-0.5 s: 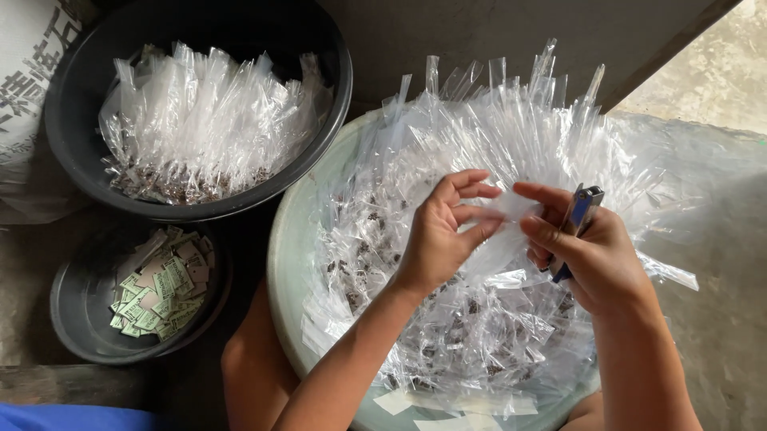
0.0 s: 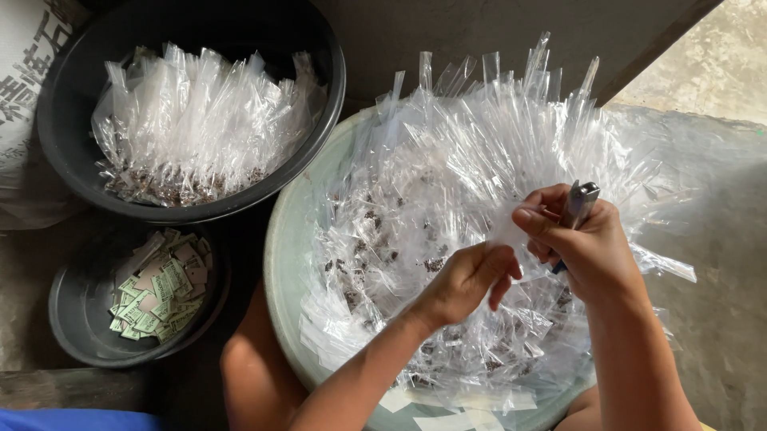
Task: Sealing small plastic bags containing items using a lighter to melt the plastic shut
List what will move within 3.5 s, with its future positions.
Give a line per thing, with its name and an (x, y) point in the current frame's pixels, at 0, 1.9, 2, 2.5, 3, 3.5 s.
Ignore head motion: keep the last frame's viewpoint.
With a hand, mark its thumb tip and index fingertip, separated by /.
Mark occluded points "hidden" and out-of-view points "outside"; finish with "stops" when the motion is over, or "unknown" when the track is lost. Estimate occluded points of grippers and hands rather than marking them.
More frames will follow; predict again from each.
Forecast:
blue and silver stapler: (574, 218) hidden hidden (550, 223) (550, 252) (565, 262)
left hand: (508, 253)/(522, 281) (249, 141)/(209, 99) (250, 159)/(214, 116) (282, 209)/(254, 173) (412, 339)/(410, 318) (470, 280)/(470, 258)
right hand: (518, 215)/(529, 218) (609, 228)/(597, 229) (587, 222)/(575, 222) (531, 235)/(527, 227) (539, 271)/(543, 265) (537, 259)/(545, 278)

